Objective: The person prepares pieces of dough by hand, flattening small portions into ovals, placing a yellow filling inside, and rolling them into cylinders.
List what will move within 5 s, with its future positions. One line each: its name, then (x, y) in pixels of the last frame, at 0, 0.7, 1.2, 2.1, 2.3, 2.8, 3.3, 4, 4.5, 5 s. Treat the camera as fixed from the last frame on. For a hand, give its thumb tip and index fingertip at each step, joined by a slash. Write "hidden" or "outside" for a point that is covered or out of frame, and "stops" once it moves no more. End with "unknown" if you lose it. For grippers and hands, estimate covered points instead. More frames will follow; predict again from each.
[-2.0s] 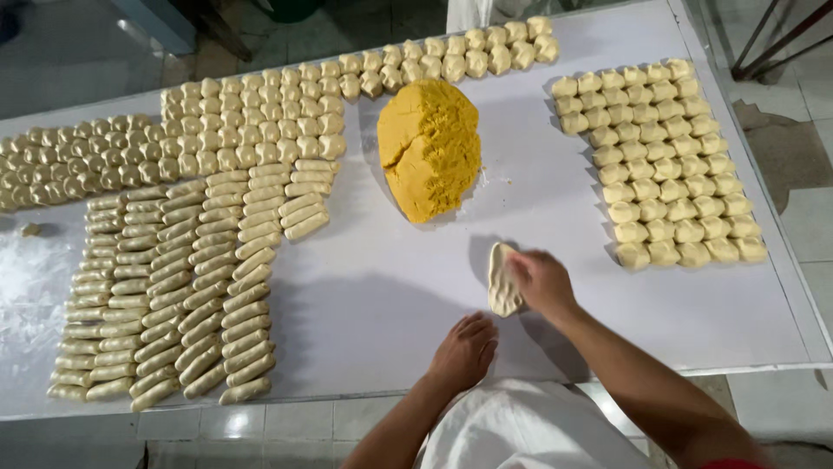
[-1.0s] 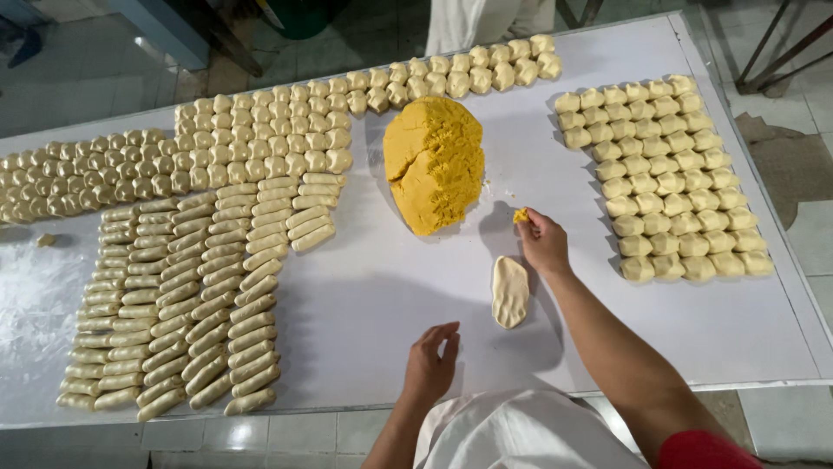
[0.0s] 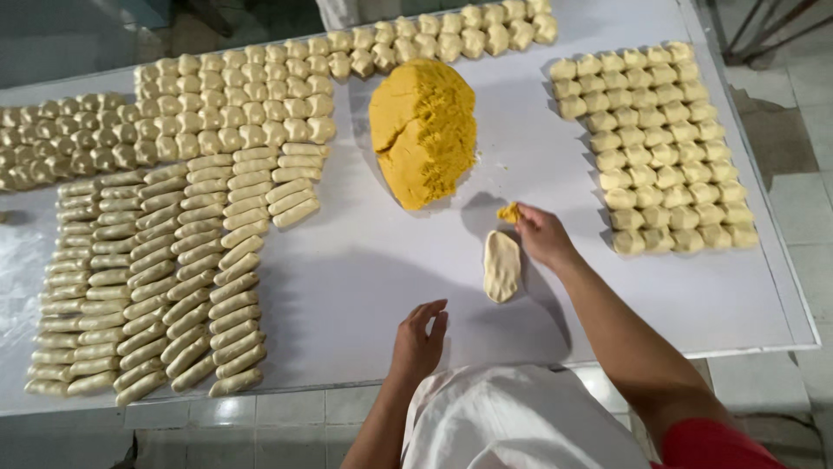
pale dough piece: (501, 266) (517, 275) (510, 275) (505, 275) (505, 275) (514, 267) (513, 281) (524, 280) (521, 287) (518, 294)
pinch of yellow filling: (508, 212) (514, 271) (511, 266) (507, 266) (507, 266) (517, 263) (515, 284) (530, 285) hidden hidden
left hand: (443, 313)/(444, 302) (497, 282)/(506, 252) (495, 289)/(487, 260) (403, 336)/(398, 321) (437, 321)/(431, 304) (510, 292)/(504, 261) (511, 264)/(499, 235) (551, 260)/(552, 237) unknown
right hand: (516, 219)/(512, 207) (503, 328)/(516, 291) (519, 285)/(528, 266) (514, 214)/(520, 199) (514, 272)/(535, 238) (518, 287)/(532, 259) (522, 270)/(537, 236) (536, 264)/(538, 252) (506, 279)/(505, 265) (512, 289)/(504, 275)

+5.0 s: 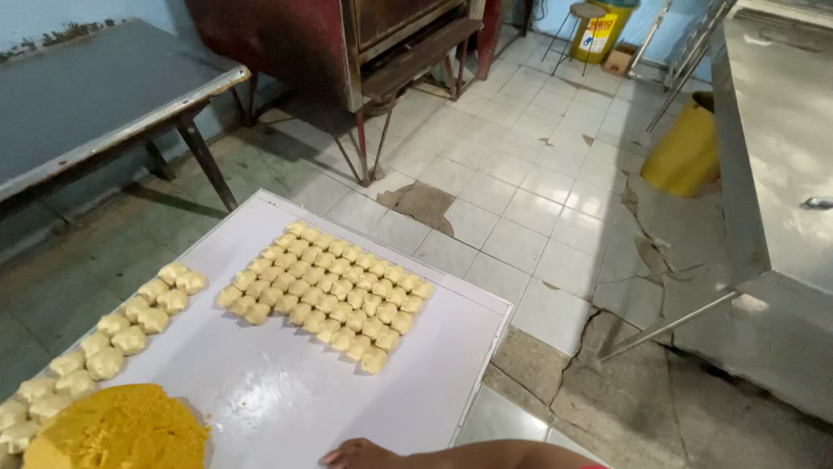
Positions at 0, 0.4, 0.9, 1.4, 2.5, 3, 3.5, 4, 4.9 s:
pale dough piece: outside outside (333, 458) (330, 424) outside stops
pale dough piece: (258, 314) (258, 314) (258, 314) (258, 314) (273, 326) (272, 325) outside outside outside
left hand: (333, 451)/(305, 430) outside outside outside outside outside outside outside outside
right hand: outside outside (230, 452)/(227, 401) outside/(246, 446) (294, 344)/(276, 327) (276, 338)/(280, 337) outside/(264, 434) outside/(227, 438) (231, 459)/(227, 443)

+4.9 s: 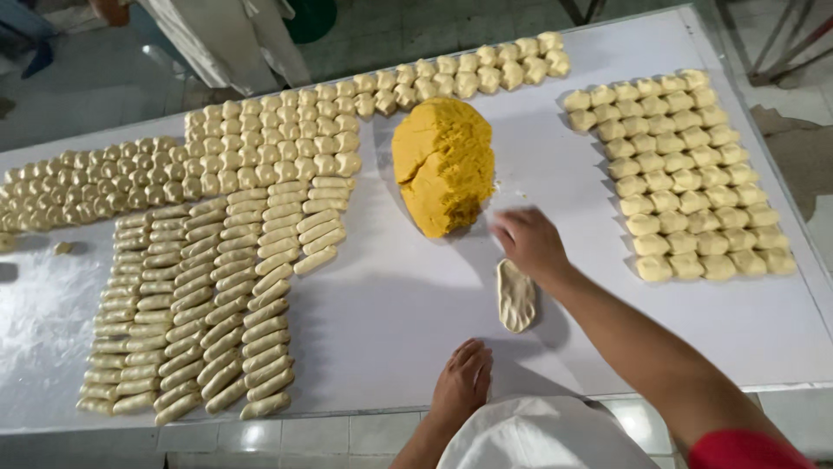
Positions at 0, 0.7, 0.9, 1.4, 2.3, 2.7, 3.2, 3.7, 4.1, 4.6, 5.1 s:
pale dough piece: (515, 296) (515, 296) (515, 296) (506, 288) (513, 290) (518, 316) (518, 310) (517, 327) (518, 328) (510, 311) (518, 306)
pinch of yellow filling: hidden (508, 220) (521, 275) (507, 278) (512, 273) (518, 305) (521, 321) hidden hidden hidden hidden
left hand: (486, 367)/(489, 354) (460, 363)/(460, 349) (476, 335)/(476, 319) (492, 303)/(498, 270) (514, 305)/(505, 271) (512, 295)/(508, 286) (518, 312)/(514, 287) (513, 332)/(511, 312) (516, 337)/(513, 315) (472, 357)/(453, 328) (431, 373)/(432, 353)
right hand: (494, 233)/(497, 220) (514, 219)/(505, 212) (531, 278)/(525, 264) (504, 340)/(507, 304) (520, 300)/(526, 275) (532, 290)/(527, 279) (523, 314)/(530, 289) (530, 328)/(530, 308) (526, 336)/(525, 314) (495, 329)/(508, 284) (482, 342)/(495, 294)

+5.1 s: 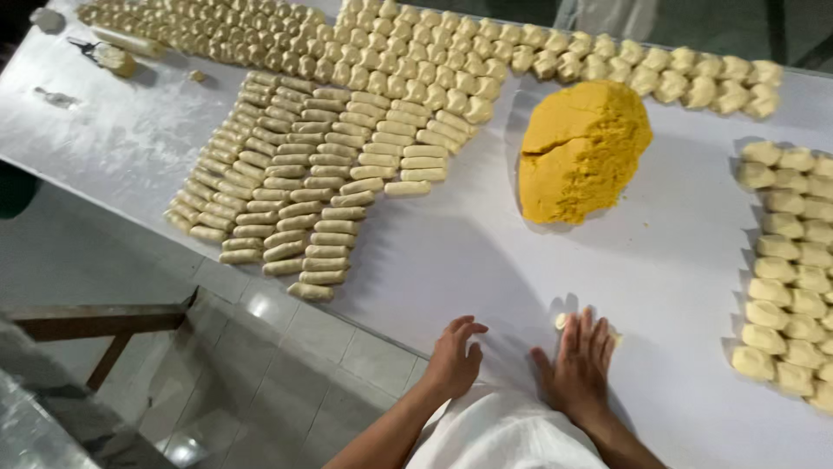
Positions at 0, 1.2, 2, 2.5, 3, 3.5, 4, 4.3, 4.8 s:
pale dough piece: (584, 330) (402, 198) stops
pale dough piece: (756, 175) (756, 175) (756, 175) (752, 177) (604, 327) (600, 311) (606, 321) (612, 308) (612, 310)
left hand: (477, 344)/(486, 327) (398, 226)/(382, 214) (443, 305)/(443, 293) (482, 357)/(477, 344) (541, 357)/(545, 342) (592, 361)/(611, 326) (593, 350)/(592, 343) (584, 355)/(595, 339) (539, 338)/(538, 325)
right hand: (537, 343)/(574, 307) (586, 396)/(591, 372) (747, 225)/(747, 210) (730, 189)/(730, 176) (600, 316)/(612, 316) (589, 277)/(612, 247) (604, 282)/(614, 264) (609, 361)/(611, 343) (620, 147)/(650, 113)

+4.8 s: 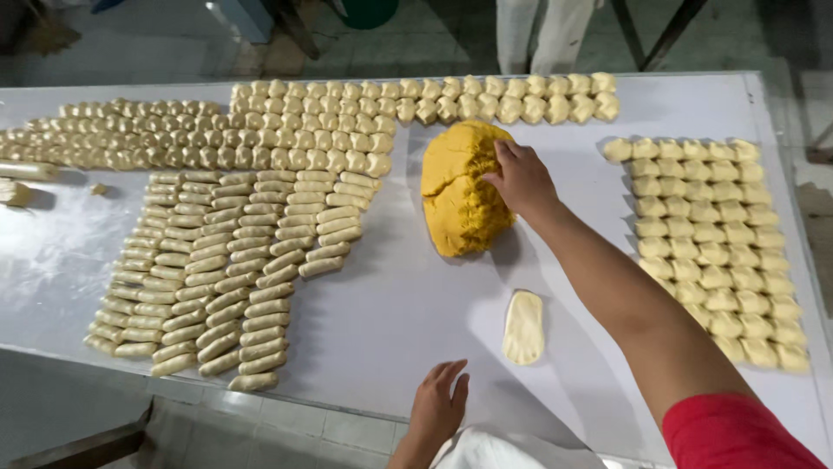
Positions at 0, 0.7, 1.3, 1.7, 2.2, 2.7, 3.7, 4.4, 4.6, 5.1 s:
pale dough piece: (523, 327) (523, 327) (537, 338) (532, 330) (532, 349) (537, 346) (521, 367) (549, 346) (537, 288) (499, 335)
pinch of yellow filling: hidden (532, 296) (537, 330) (532, 320) (529, 340) (531, 344) hidden hidden hidden hidden
left hand: (465, 376)/(463, 361) (480, 353)/(481, 336) (518, 341)/(530, 309) (525, 347)/(515, 314) (522, 330)/(516, 301) (527, 335)/(526, 314) (518, 366)/(520, 344) (481, 391)/(470, 360) (477, 392)/(465, 363) (462, 391)/(457, 372)
right hand: (486, 176)/(500, 142) (543, 302)/(544, 285) (531, 372)/(539, 354) (533, 346)/(553, 316) (541, 324)/(562, 294) (541, 337)/(543, 317) (525, 375)/(531, 352) (511, 345)/(534, 303) (516, 258)/(541, 223) (524, 297)/(547, 266)

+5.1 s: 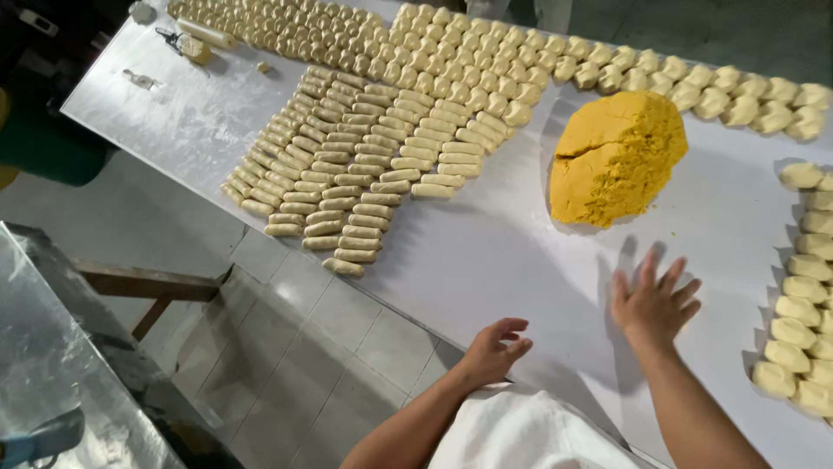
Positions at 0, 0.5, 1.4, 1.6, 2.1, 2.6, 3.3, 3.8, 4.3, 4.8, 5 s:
pale dough piece: (597, 300) (538, 330) (420, 211) stops
pale dough piece: (800, 176) (800, 176) (800, 164) (731, 198) (616, 323) (608, 330) (611, 301) (610, 332) stops
pinch of yellow filling: hidden hidden hidden hidden hidden hidden hidden hidden (640, 149) (652, 279) (627, 324)
left hand: (529, 342)/(526, 326) (526, 325)/(533, 310) (448, 303)/(438, 294) (469, 309)/(459, 290) (584, 358)/(591, 344) (596, 368)/(610, 346) (596, 352)/(600, 345) (524, 357)/(526, 343) (464, 337)/(459, 322) (514, 352)/(517, 334) (557, 358)/(563, 344)
right hand: (617, 283)/(654, 262) (557, 331)/(565, 300) (769, 178)/(767, 162) (729, 200)/(739, 206) (613, 317)/(641, 325) (601, 277)/(633, 250) (609, 342)/(614, 328) (647, 280)/(649, 277) (632, 154)/(649, 151) (660, 286)/(663, 275) (634, 325)/(645, 314)

